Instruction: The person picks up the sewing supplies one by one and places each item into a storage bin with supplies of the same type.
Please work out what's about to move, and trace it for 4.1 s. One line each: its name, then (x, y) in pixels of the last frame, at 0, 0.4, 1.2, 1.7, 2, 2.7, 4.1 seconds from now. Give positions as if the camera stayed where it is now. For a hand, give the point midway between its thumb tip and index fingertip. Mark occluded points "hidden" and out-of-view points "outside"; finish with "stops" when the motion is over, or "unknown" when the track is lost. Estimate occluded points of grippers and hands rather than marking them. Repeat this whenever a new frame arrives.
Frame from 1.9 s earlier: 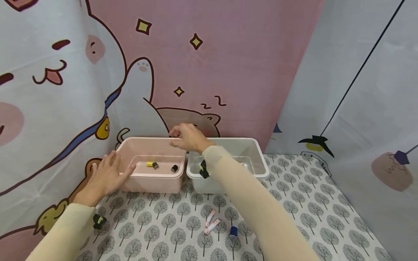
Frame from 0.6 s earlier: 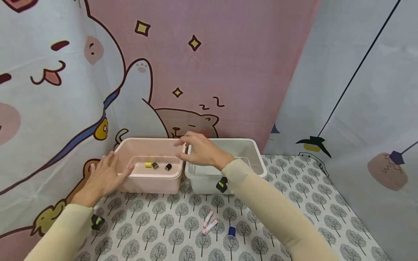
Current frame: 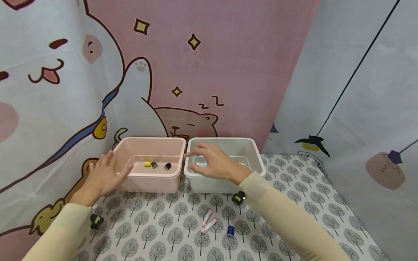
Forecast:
right hand: (192, 162) (201, 169) (216, 186) (218, 197) (218, 205) (214, 213) (210, 219)

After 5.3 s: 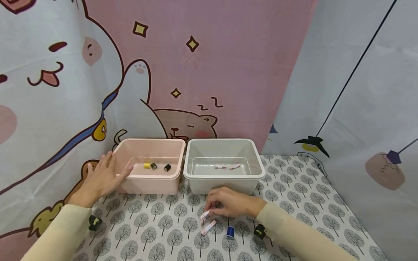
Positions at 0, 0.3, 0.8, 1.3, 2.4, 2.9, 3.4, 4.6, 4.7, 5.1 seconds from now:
pink and white flat strip: (206, 213) (207, 212) (209, 208) (210, 201) (218, 163) (218, 150) (214, 143) (209, 146) (207, 167) (207, 167)
right hand: (212, 216) (213, 213) (215, 209) (217, 202) (226, 163) (225, 152) (220, 145) (214, 144) stops

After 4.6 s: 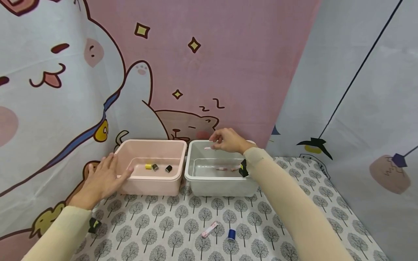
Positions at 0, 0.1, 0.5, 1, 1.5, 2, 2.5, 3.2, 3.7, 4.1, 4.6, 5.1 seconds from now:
pink and white flat strip: (211, 147) (209, 169) stops
right hand: (215, 145) (215, 145) (214, 144) (217, 145) (219, 153) (221, 166) (222, 180) (220, 198) (217, 214) (215, 221) (212, 229) (212, 233)

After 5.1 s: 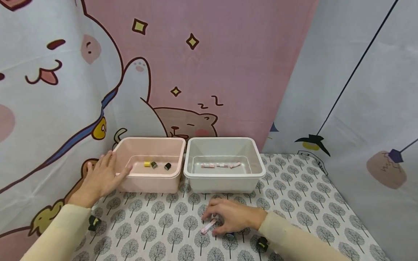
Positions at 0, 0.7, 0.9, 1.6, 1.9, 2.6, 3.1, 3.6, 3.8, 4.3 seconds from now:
pink and white flat strip: (208, 226) (208, 228) (208, 228) (208, 225) (208, 220) (209, 209) (210, 201) (211, 191) (212, 187) (215, 173)
right hand: (211, 229) (213, 231) (213, 231) (214, 227) (214, 222) (215, 211) (217, 203) (218, 194) (219, 189) (223, 174)

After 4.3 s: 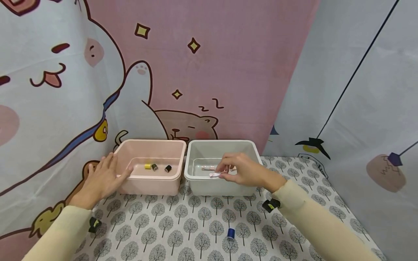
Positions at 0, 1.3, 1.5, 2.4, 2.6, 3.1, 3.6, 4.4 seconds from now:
pink and white flat strip: (216, 175) (219, 148) (220, 146) (219, 145) (214, 166) stops
right hand: (223, 176) (226, 150) (226, 148) (225, 144) (224, 143) (225, 142) (225, 144) (227, 156)

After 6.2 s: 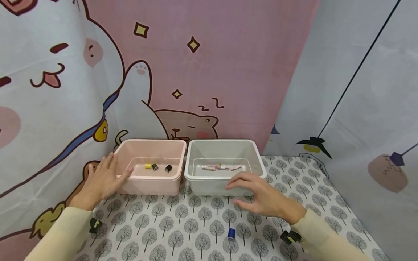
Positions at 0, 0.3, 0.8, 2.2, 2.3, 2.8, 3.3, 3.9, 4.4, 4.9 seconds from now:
blue thread spool: (231, 233) (231, 233) (231, 233) (232, 230) (231, 230) (229, 224) (222, 212) (212, 194) (201, 178) (194, 166)
right hand: (234, 198) (233, 213) (232, 228) (233, 239) (233, 237) (230, 230) (225, 218) (214, 199) (203, 184) (195, 170)

